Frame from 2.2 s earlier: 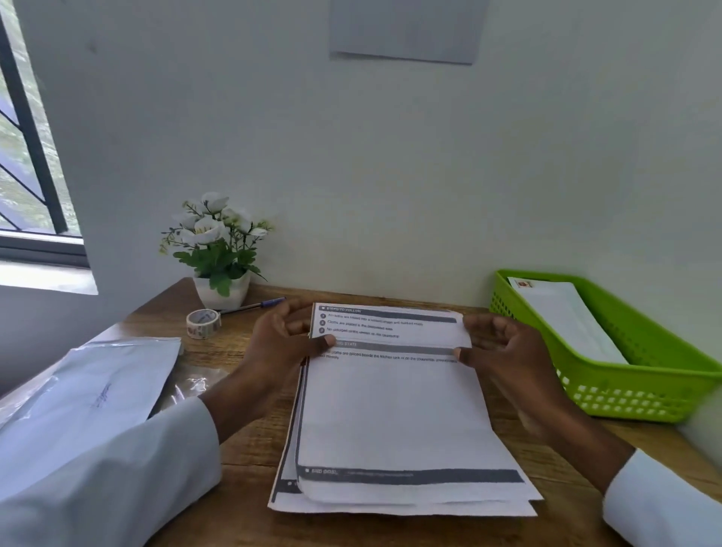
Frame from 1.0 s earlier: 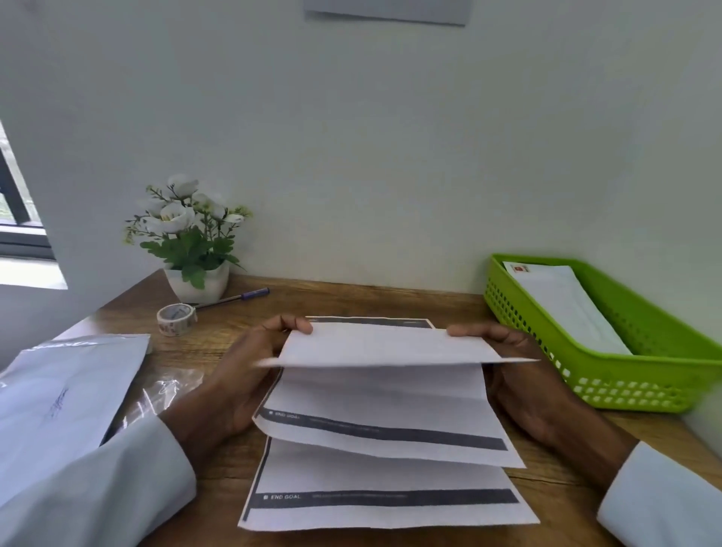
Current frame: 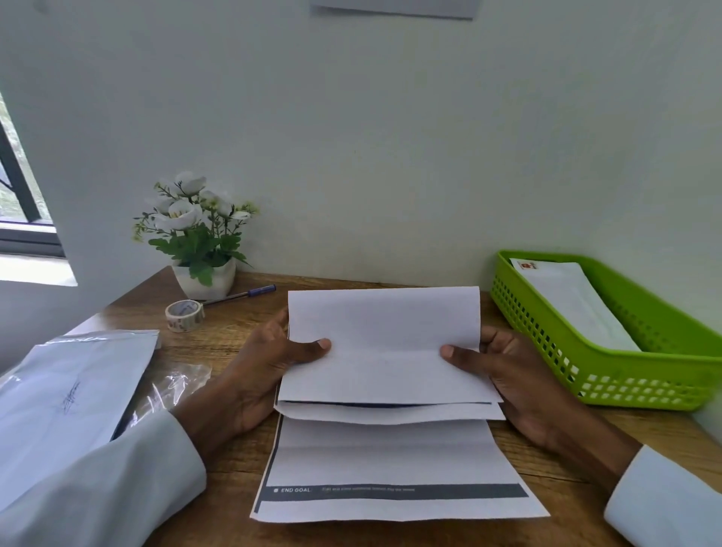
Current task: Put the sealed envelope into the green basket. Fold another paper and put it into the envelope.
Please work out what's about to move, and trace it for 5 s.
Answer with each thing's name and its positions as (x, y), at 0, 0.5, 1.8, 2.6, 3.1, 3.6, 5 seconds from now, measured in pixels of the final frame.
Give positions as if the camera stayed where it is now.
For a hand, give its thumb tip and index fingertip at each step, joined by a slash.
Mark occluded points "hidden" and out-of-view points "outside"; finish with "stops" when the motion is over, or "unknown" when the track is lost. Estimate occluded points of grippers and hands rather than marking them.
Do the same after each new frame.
folded printed paper: (386, 352) (403, 356) (379, 403) (402, 343) (390, 338) (393, 354) (396, 376)
white envelope with signature: (62, 408) (62, 408) (62, 408) (62, 408) (62, 408) (62, 408) (58, 500)
left hand: (335, 349)/(331, 310) (333, 343)/(342, 339) (382, 359)/(389, 356) (354, 351)/(356, 321) (345, 341)/(341, 317) (334, 360)/(316, 329) (25, 387)/(13, 393)
right hand: (446, 354)/(439, 333) (470, 343)/(454, 335) (381, 366)/(379, 354) (458, 316)/(457, 312) (427, 375)/(427, 329) (458, 373)/(462, 354) (43, 399)/(50, 387)

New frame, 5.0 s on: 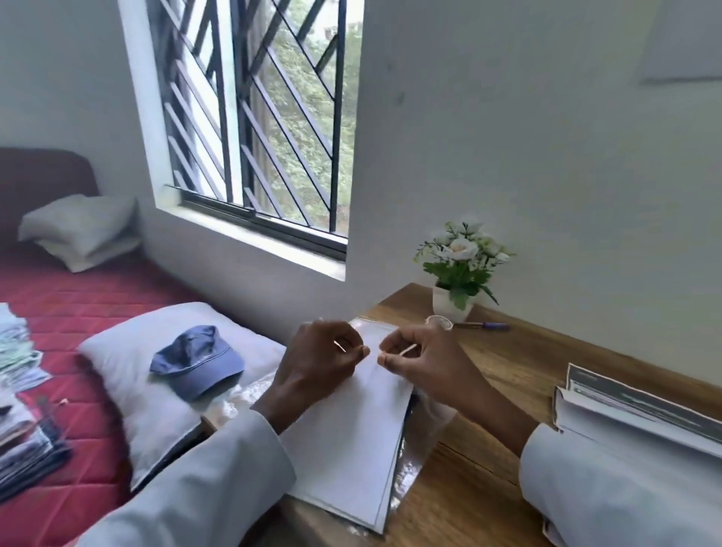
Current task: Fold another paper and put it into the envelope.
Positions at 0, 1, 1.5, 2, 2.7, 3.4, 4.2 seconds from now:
white envelope with signature: (350, 429) (352, 425) (362, 411) (466, 387) (582, 388) (603, 386) (633, 378)
left hand: (370, 347)/(362, 348) (356, 363)/(343, 350) (379, 327)/(379, 331) (494, 320)/(497, 321) (615, 334)/(614, 343) (662, 341)/(660, 346) (647, 457)/(657, 318)
right hand: (378, 358)/(380, 352) (378, 381)/(393, 338) (431, 316)/(430, 302) (572, 335)/(604, 333) (706, 376)/outside (715, 390)/(688, 371) outside/(707, 360)

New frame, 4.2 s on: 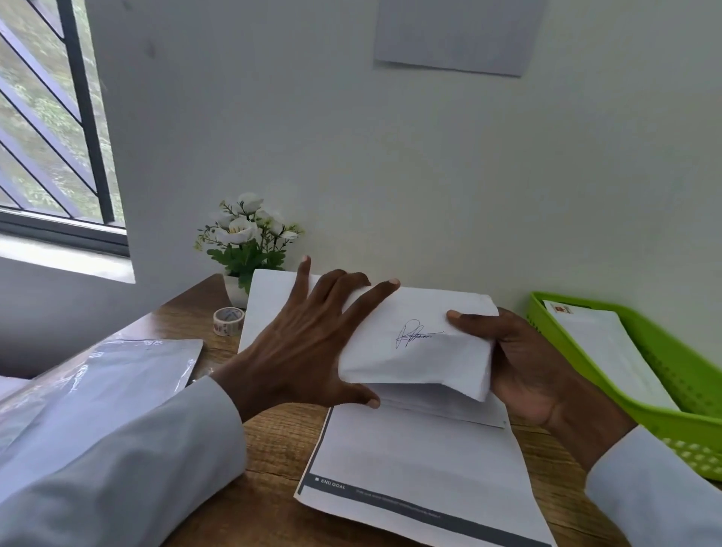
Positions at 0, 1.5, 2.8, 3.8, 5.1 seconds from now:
folded printed paper: (426, 403) (418, 406) (463, 365) (469, 339) hidden
white envelope with signature: (372, 336) (324, 332) (302, 314) (350, 342) (364, 270)
left hand: (384, 404)/(387, 278) (325, 390)/(332, 293) (309, 372)/(315, 273) (345, 393)/(370, 301) (397, 338)/(338, 227)
right hand: (448, 321)/(426, 307) (429, 410)/(425, 381) (470, 347)/(457, 335) (459, 362)/(460, 358) (399, 350)/(388, 289)

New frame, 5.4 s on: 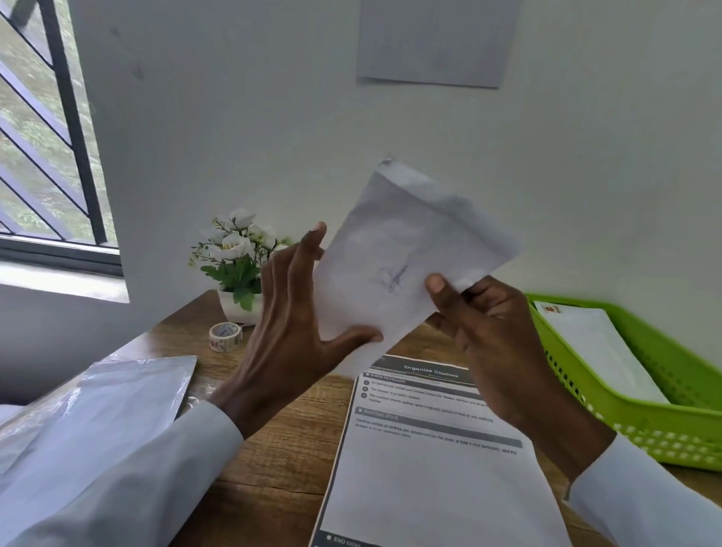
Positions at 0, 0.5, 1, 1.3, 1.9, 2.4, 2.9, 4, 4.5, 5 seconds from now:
white envelope with signature: (378, 276) (400, 312) (401, 310) (397, 309) (391, 316) (389, 325) (391, 312) (424, 404) (434, 408) (437, 421)
left hand: (383, 333)/(319, 227) (362, 308)/(354, 296) (362, 306)/(361, 295) (364, 311)/(360, 285) (360, 307)/(361, 297) (377, 318)/(372, 316) (369, 306)/(360, 301) (335, 375)/(335, 369) (333, 423)/(344, 407) (317, 410)/(311, 406)
right hand: (432, 284)/(419, 270) (432, 309)/(427, 288) (437, 306)/(468, 286) (442, 310)/(442, 314) (425, 310)/(422, 301) (409, 321)/(398, 316) (431, 297)/(432, 297) (332, 335)/(333, 336) (341, 344)/(342, 346) (324, 371)/(332, 366)

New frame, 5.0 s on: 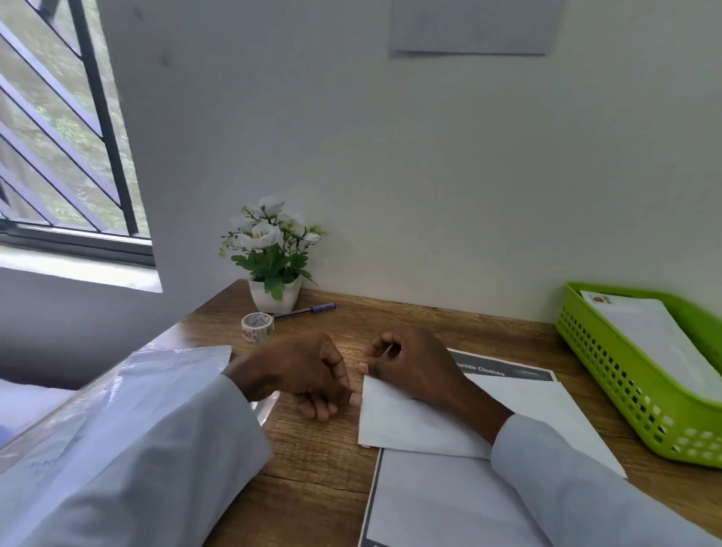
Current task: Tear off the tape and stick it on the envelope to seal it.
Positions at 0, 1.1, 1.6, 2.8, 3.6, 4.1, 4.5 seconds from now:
small patterned tape roll: (257, 327) (267, 324) (268, 326) (271, 331) stops
left hand: (355, 404)/(347, 399) (266, 335)/(270, 300) (268, 335)/(275, 313) (278, 343)/(280, 323) stops
right hand: (358, 363)/(366, 358) (284, 329)/(288, 320) (291, 321)/(290, 314) (290, 335)/(289, 334) (290, 342)/(287, 346) (291, 345)/(287, 349) (294, 348)/(290, 352)

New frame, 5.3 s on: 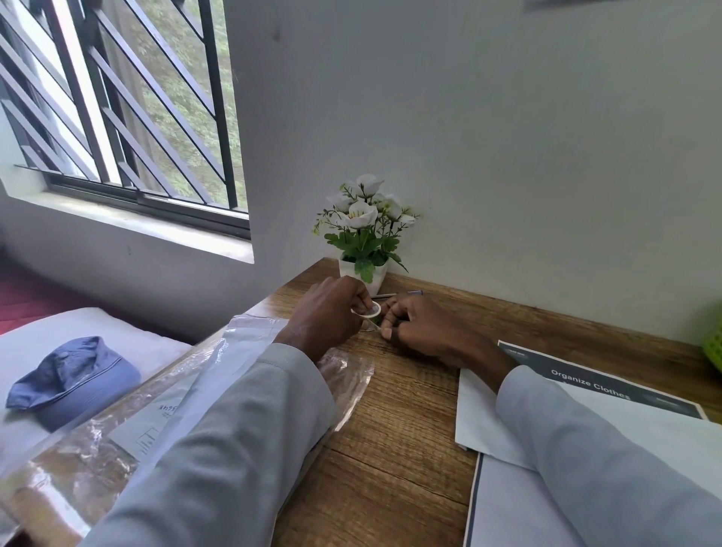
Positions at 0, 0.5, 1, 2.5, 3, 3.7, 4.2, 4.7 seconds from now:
left hand: (368, 326)/(370, 305) (369, 324)/(374, 308) (365, 315)/(370, 299) (364, 313)/(363, 301) (366, 313)/(364, 299) (370, 320)/(367, 302) (357, 315)/(377, 284) (347, 325)/(375, 279)
right hand: (383, 333)/(381, 337) (385, 337)/(381, 339) (383, 321)/(386, 315) (369, 333)/(371, 312) (383, 321)/(372, 304) (380, 313)/(383, 308) (381, 314)/(383, 290) (362, 325)/(370, 302)

